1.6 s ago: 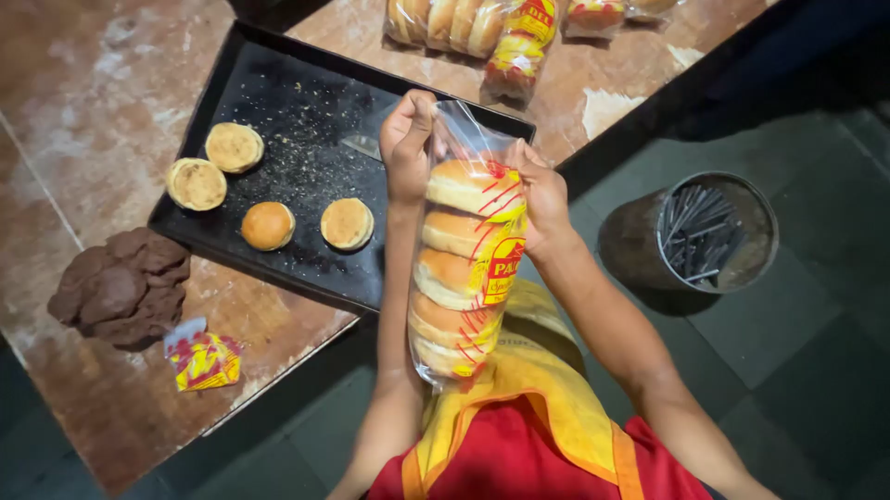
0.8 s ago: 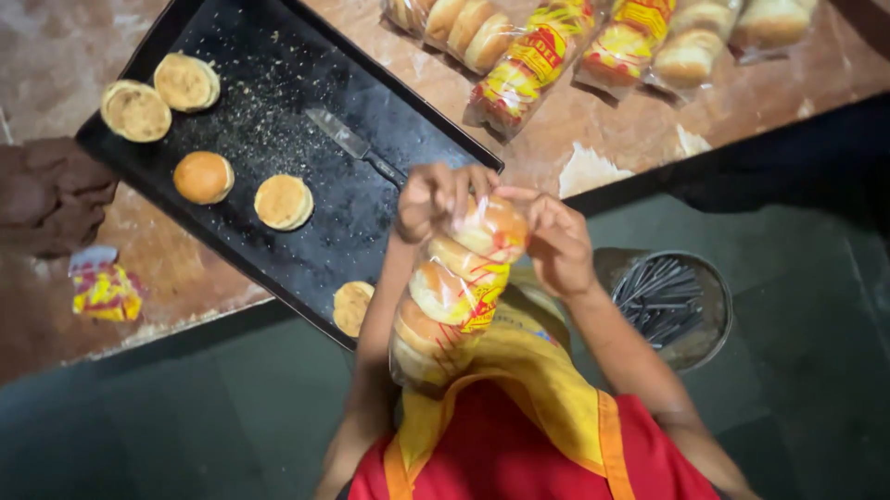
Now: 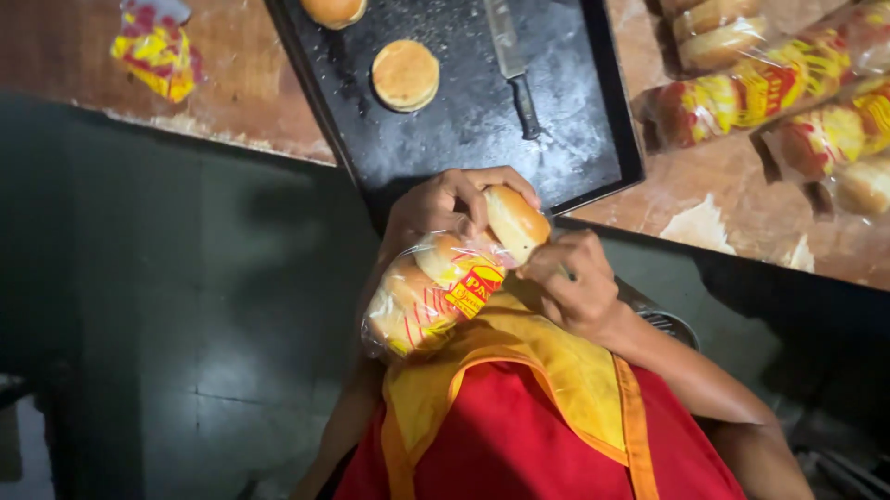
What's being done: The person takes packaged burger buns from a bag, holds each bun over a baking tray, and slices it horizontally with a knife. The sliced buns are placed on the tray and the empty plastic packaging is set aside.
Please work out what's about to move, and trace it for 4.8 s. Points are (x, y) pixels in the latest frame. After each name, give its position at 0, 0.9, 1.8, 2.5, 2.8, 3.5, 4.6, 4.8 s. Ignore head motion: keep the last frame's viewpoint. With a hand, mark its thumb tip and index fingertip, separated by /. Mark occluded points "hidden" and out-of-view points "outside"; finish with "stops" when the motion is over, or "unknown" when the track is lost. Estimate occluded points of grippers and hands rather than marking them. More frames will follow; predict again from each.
clear printed bag of buns: (445, 285) (416, 303) (424, 304) (426, 303) (433, 304) (487, 312) (753, 263) (783, 291)
left hand: (486, 242)/(465, 239) (472, 259)/(454, 255) (478, 256)/(461, 245) (476, 254)/(480, 250) (489, 258)/(478, 255) (486, 267)/(458, 254) (768, 315)/(792, 264) (781, 308)/(794, 308)
right hand: (533, 267)/(530, 261) (520, 266)/(522, 249) (527, 276)/(529, 259) (531, 272)/(530, 253) (603, 147)/(616, 163) (581, 316)/(602, 314) (706, 313)/(700, 265) (746, 332)/(750, 297)

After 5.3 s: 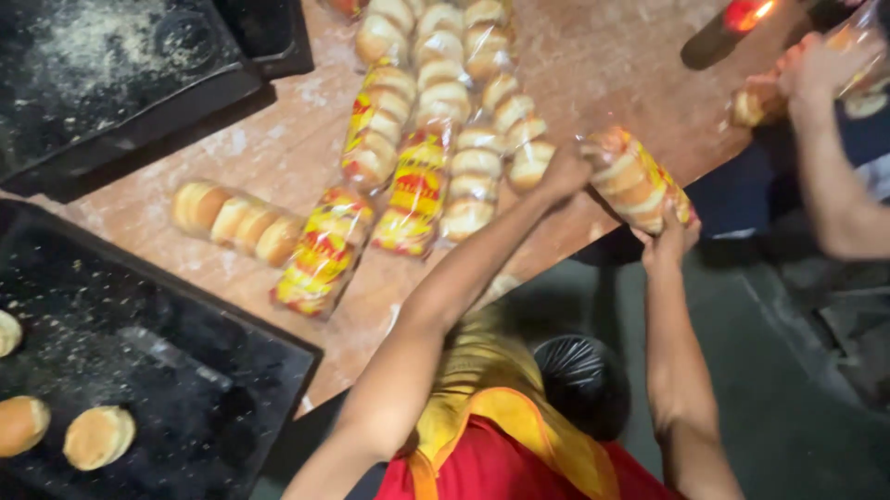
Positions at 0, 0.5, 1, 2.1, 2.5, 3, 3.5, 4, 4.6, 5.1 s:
clear printed bag of buns: (637, 181) (660, 43) outside hidden hidden hidden hidden hidden hidden hidden
black-handled kitchen knife: (174, 357) (174, 357) (174, 357) (174, 357) (174, 357) (174, 357) (176, 219) (195, 239) (220, 265) (279, 281)
golden-topped burger bun: (19, 425) (19, 425) (19, 425) (19, 425) (19, 425) (29, 291) (76, 285) (28, 328) (104, 302) (80, 299)
left hand: (608, 163)/(606, 161) (658, 73)/(643, 60) (510, 330)/(506, 346) outside outside (70, 307)/(70, 309) (121, 299)/(107, 257) (7, 372)/(68, 286) (122, 306)/(111, 273) (188, 294)/(178, 276)
right hand: (668, 200)/(677, 197) (681, 49)/(710, 29) (643, 100)/(643, 93) (319, 280)/(330, 275) (182, 297)/(180, 259) (299, 278)/(306, 270) (298, 243)/(290, 225) (175, 344)/(179, 332) (293, 301)/(311, 304) (308, 343)/(328, 321)

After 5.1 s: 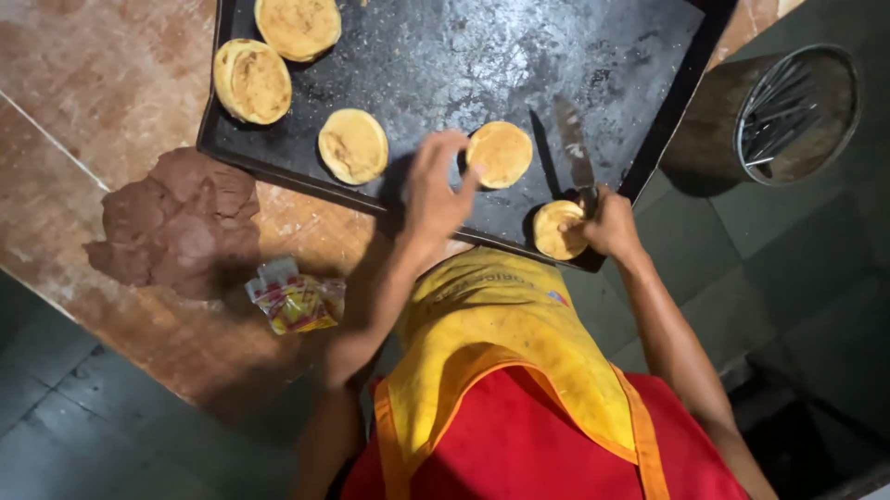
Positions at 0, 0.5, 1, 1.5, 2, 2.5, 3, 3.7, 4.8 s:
black-handled kitchen knife: (577, 156) (500, 132) (451, 171) (447, 194) (499, 178) (489, 234) (502, 198) (499, 219) hidden
pale toasted burger bun: (560, 229) (481, 210) (438, 189) (432, 187) (424, 191) (429, 186) (431, 181) (432, 180) (438, 189)
left hand: (475, 169)/(463, 143) (435, 184)/(486, 157) (368, 219)/(414, 139) (396, 216)/(409, 149) (397, 219)/(406, 143) (406, 210)/(414, 138) (406, 209)/(419, 140) (401, 203)/(421, 137) (409, 206)/(430, 142)
right hand: (561, 226)/(586, 203) (505, 200)/(530, 190) (488, 219)/(504, 209) (491, 229)/(516, 221) (529, 216)/(550, 213) (529, 268)/(550, 260) (540, 235)/(562, 232) (543, 244)/(560, 236) (535, 247)/(551, 238)

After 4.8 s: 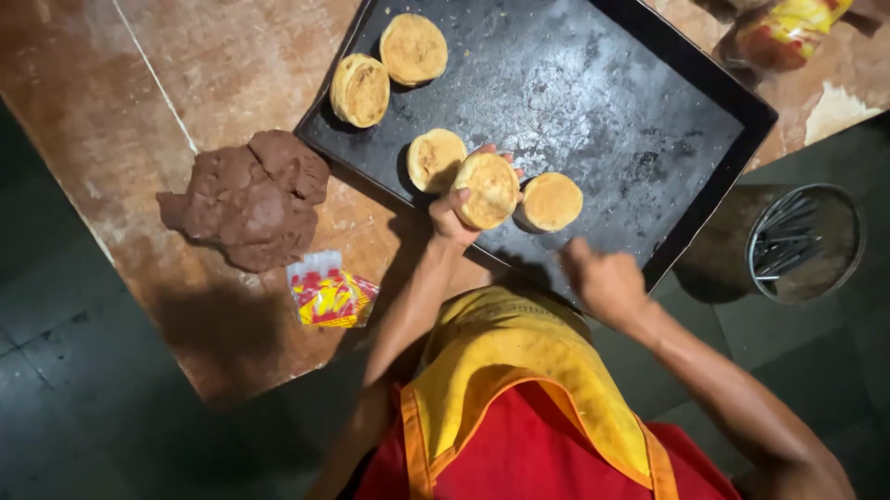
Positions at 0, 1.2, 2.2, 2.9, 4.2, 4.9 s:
black-handled kitchen knife: hidden (532, 225) (546, 209) (533, 225) (551, 192) (557, 196)
left hand: (462, 190)/(493, 143) (465, 204)/(489, 151) (476, 211)/(494, 153) (448, 178)/(499, 162) (460, 180)/(506, 162) (463, 180)/(506, 164)
right hand: (564, 261)/(580, 256) (563, 264)/(588, 266) (570, 246)/(599, 248) (571, 261)/(599, 257) (574, 225)/(602, 229) (579, 228)/(603, 231)

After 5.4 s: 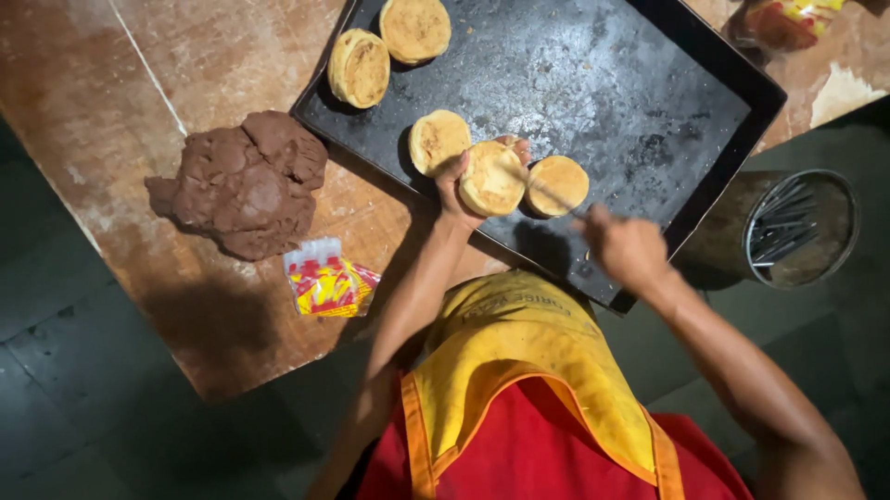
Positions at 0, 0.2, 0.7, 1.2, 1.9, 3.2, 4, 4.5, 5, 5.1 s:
black-handled kitchen knife: (548, 196) (555, 227) (591, 160) (530, 116) (524, 201) (546, 202) (553, 179) (545, 187) (533, 200) (535, 196)
pale toasted burger bun: (491, 178) (489, 175) (489, 168) (482, 154) (464, 148) (475, 159) (474, 158) (477, 163) stops
left hand: (460, 154)/(510, 139) (458, 146)/(510, 138) (458, 141)/(501, 136) (446, 175)/(480, 120) (439, 173)/(463, 106) (453, 177)/(477, 118) (452, 179)/(476, 121) (455, 181)/(480, 129) stops
right hand: (580, 226)/(602, 223) (573, 247)/(600, 243) (597, 198)/(616, 205) (526, 172)/(544, 177) (557, 229)/(582, 227) (565, 228)/(591, 231) (569, 223)/(593, 227) (567, 223)/(590, 224) (559, 229)/(579, 233) (557, 228)/(578, 230)

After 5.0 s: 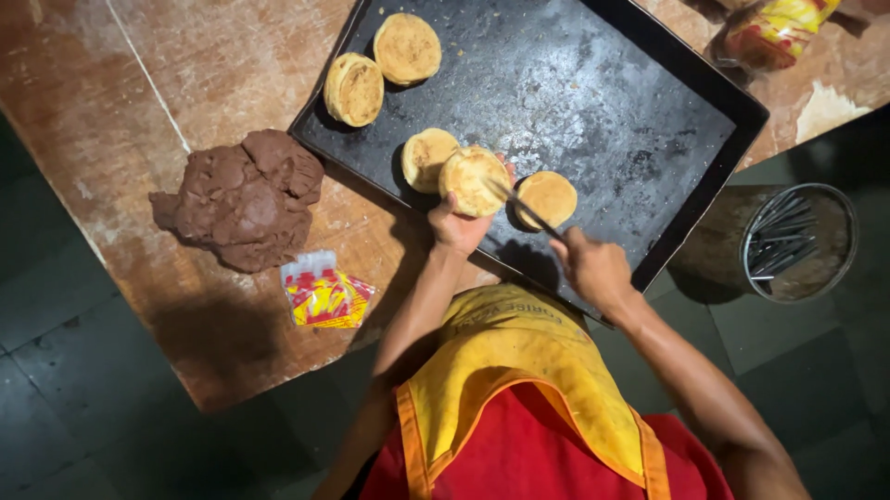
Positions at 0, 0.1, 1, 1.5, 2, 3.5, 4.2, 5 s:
black-handled kitchen knife: (528, 212) (531, 209) (546, 125) (607, 116) (591, 106) (597, 125) (530, 142) (514, 153)
pale toasted burger bun: (474, 181) (475, 182) (487, 187) (480, 189) (488, 187) (477, 185) (484, 198) (477, 194)
left hand: (449, 200)/(477, 148) (452, 202)/(478, 148) (463, 212)/(493, 158) (452, 212)/(486, 156) (466, 216)/(491, 151) (435, 199)/(475, 141) (434, 216)/(479, 158) (434, 218)/(470, 153)
right hand: (555, 240)/(575, 243) (553, 239)/(574, 241) (518, 177)/(527, 170) (551, 171)/(559, 172) (536, 174)/(546, 169) (569, 178)/(573, 184) (524, 205)/(549, 196) (538, 200)/(563, 206)

